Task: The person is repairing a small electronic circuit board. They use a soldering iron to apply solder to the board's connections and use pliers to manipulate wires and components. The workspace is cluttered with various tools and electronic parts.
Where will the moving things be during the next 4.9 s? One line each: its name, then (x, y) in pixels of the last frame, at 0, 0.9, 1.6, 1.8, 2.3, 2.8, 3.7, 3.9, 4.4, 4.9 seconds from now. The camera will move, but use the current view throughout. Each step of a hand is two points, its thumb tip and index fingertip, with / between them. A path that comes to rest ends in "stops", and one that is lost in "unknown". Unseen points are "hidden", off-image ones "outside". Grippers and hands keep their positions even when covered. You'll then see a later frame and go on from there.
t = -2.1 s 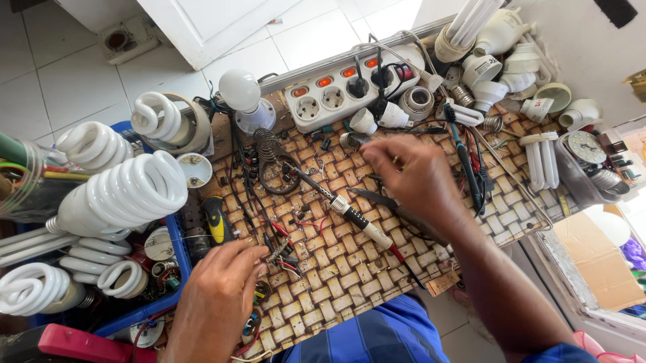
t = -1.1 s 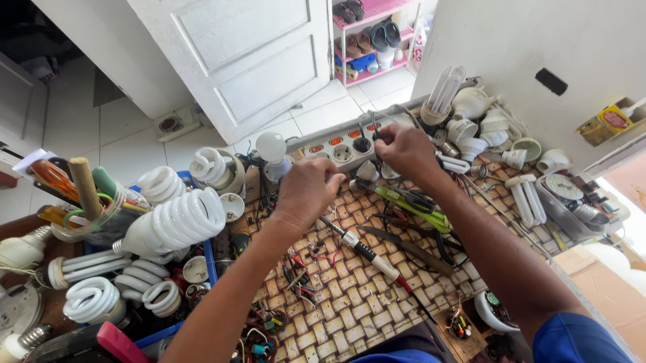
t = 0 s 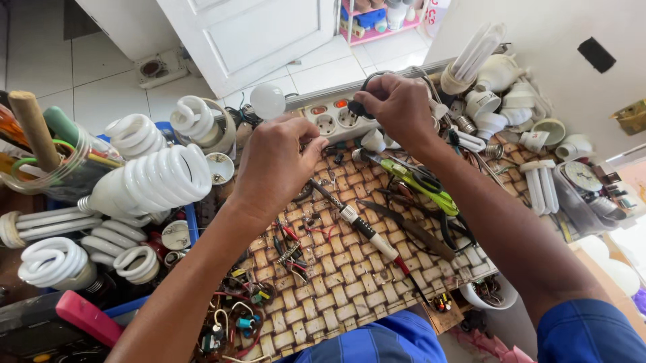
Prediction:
round green circuit board: (289, 254) (289, 254) (289, 254) (289, 254) (289, 254) (289, 254) (290, 252) (288, 254) (285, 253) (273, 244)
black power plug: (358, 107) (344, 113) (339, 119) stops
left hand: (323, 144)/(320, 138) (313, 149)/(307, 142) (307, 175)/(301, 166) (295, 187)/(290, 182) (255, 242)/(252, 231) (263, 285)/(267, 279) (296, 269)/(301, 259) (287, 273)/(298, 265) (285, 267)/(285, 259) (253, 235)/(255, 237)
right hand: (355, 99)/(361, 95) (344, 110)/(351, 105) (340, 118)/(350, 114) (345, 117)/(353, 113) (346, 115)/(357, 117) (312, 224)/(310, 219) (292, 214)/(290, 211) (285, 220)/(273, 218) (271, 223)/(257, 223) (266, 201)/(264, 201)

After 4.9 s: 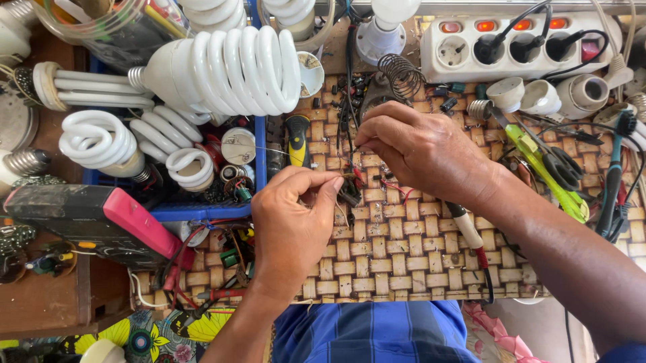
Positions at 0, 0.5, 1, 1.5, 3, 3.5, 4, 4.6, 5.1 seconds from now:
round green circuit board: (348, 190) (347, 189) (347, 189) (348, 189) (352, 181) (348, 174) (339, 158) stops
black test probe wire: (352, 151) (352, 155) (352, 156) (352, 154) (368, 150) (374, 149) (376, 155) stops
left hand: (337, 179)/(339, 181) (339, 169)/(339, 166) (340, 170)/(339, 165) (339, 172)/(340, 169) (335, 170)/(336, 173) (323, 164)/(339, 161) (317, 149)/(326, 150) (318, 149)/(327, 150) (321, 153)/(333, 150)
right hand: (364, 140)/(362, 138) (364, 147)/(362, 145) (363, 151)/(360, 150) (360, 152)/(356, 149) (376, 145)/(375, 143) (378, 146)/(378, 145) (387, 153)/(388, 154) (355, 213)/(369, 195) (357, 193)/(361, 189)

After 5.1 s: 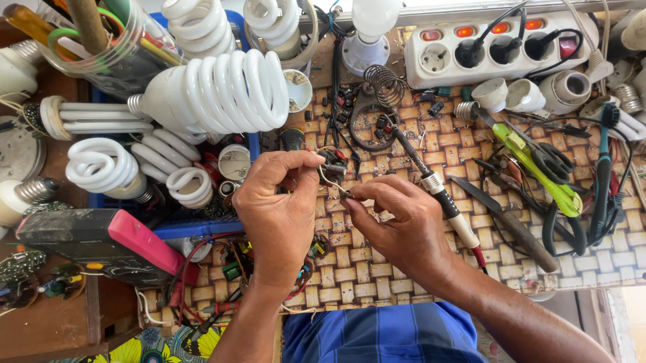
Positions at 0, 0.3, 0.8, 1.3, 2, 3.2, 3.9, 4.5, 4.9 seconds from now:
round green circuit board: (332, 164) (334, 165) (346, 168) (338, 176) (332, 176) (342, 179) (342, 181) (339, 189) (339, 190)
black alligator clip lead: (345, 197) (351, 192) (356, 181) hidden hidden hidden hidden hidden hidden
black test probe wire: (356, 164) (356, 164) (356, 164) (356, 164) (362, 151) (352, 159) (355, 160) (353, 161) (346, 162)
left hand: (309, 165)/(320, 161) (310, 163)/(321, 161) (337, 185)/(332, 169) (333, 182)/(332, 173) (325, 170)/(325, 170) (332, 168)/(334, 168) (335, 175)/(337, 175) (337, 206)/(346, 194) (327, 204)/(344, 194)
right hand: (347, 200)/(351, 197) (354, 197)/(358, 195) (362, 190)/(366, 191) (411, 148)/(411, 138) (379, 164)/(371, 161) (364, 154)/(360, 155) (367, 153)/(364, 154) (361, 162)/(364, 155) (352, 162)/(349, 157)

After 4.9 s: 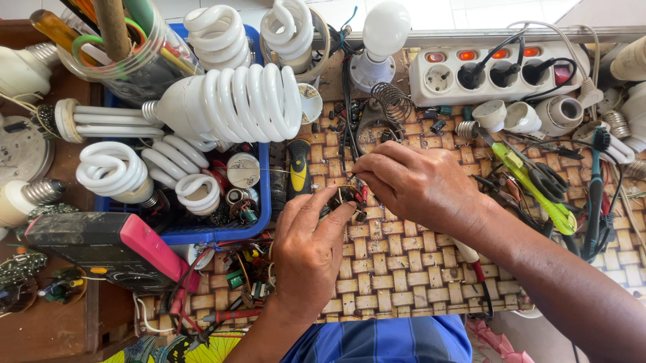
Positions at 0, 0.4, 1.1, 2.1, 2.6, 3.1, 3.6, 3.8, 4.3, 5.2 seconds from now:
round green circuit board: (347, 199) (347, 200) (348, 200) (345, 201) (339, 204) (339, 204) (339, 204) (345, 206) (374, 213) (363, 215)
red alligator clip lead: (364, 193) (364, 193) (364, 193) (364, 193) (364, 193) (364, 193) (361, 193) (364, 194) (382, 191) (373, 197)
black test probe wire: (355, 172) (348, 169) (349, 169) (360, 164) (360, 167) (380, 163) (380, 163) (380, 163) (380, 163) hidden
left hand: (334, 212)/(351, 203) (337, 213)/(352, 206) (341, 215)/(353, 207) (345, 217)/(347, 206) (296, 226)/(304, 219) (305, 227)/(306, 219) (303, 225)/(304, 217) (306, 221)/(304, 215) (345, 202)/(344, 195) (454, 146)/(443, 134)
right hand: (360, 172)/(357, 167) (358, 168)/(354, 164) (359, 166)/(354, 164) (366, 163)/(367, 161) (366, 167)/(366, 165) (390, 174)/(378, 171) (373, 191)/(361, 187) (374, 192)/(364, 187) (426, 166)/(423, 163) (515, 77)/(508, 74)

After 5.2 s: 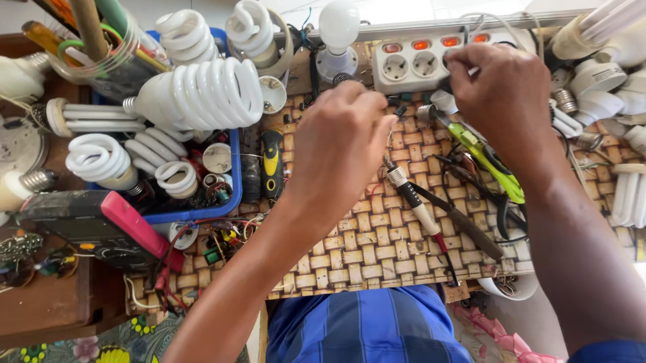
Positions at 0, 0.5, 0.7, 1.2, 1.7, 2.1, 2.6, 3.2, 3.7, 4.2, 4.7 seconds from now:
round green circuit board: (303, 180) (305, 185) (302, 185) (306, 181) (297, 174) (304, 170) stops
black alligator clip lead: (285, 192) (285, 192) (285, 192) (285, 192) (306, 197) (314, 196) (316, 205) (319, 215) stops
left hand: (393, 123)/(383, 113) (295, 205)/(292, 196) (302, 210)/(297, 199) (306, 212)/(309, 201) (298, 197)/(293, 193) (310, 195)/(309, 184) (293, 190)/(291, 178) (277, 183)/(272, 177) (259, 182)/(245, 163) (313, 202)/(289, 159) (309, 200)/(296, 160)
right hand: (454, 62)/(449, 60) (352, 185)/(323, 170) (333, 179)/(329, 174) (349, 180)/(330, 171) (342, 181)/(342, 175) (315, 194)/(313, 183) (339, 176)/(328, 168) (324, 209)/(308, 159) (315, 198)/(302, 161) (319, 196)/(301, 157) (317, 199)/(305, 154)

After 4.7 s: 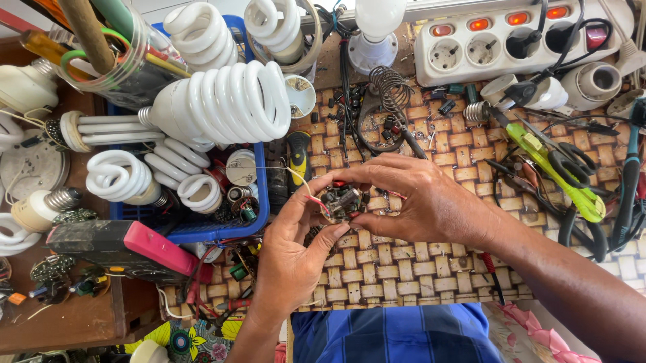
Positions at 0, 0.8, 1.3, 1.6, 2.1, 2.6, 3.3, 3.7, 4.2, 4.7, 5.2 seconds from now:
round green circuit board: (342, 202) (317, 192) (314, 189) (323, 197) (307, 196) (329, 220) (366, 238) (382, 246) (397, 239) (402, 248) (395, 248)
left hand: (345, 225)/(330, 178) (320, 214)/(308, 171) (326, 213)/(303, 171) (334, 219)/(314, 178) (318, 219)/(296, 176) (333, 245)/(319, 196) (369, 265)/(352, 216) (369, 271)/(384, 233) (373, 256)/(408, 261) (383, 247)/(394, 230) (369, 237)/(386, 230)
right hand: (354, 223)/(340, 173) (351, 198)/(346, 184) (354, 195)/(343, 188) (355, 202)/(348, 195) (358, 194)/(355, 189) (359, 250)/(359, 222) (394, 260)/(397, 253) (421, 246)/(410, 232) (433, 231)/(426, 235) (425, 225)/(420, 237) (413, 217)/(407, 234)

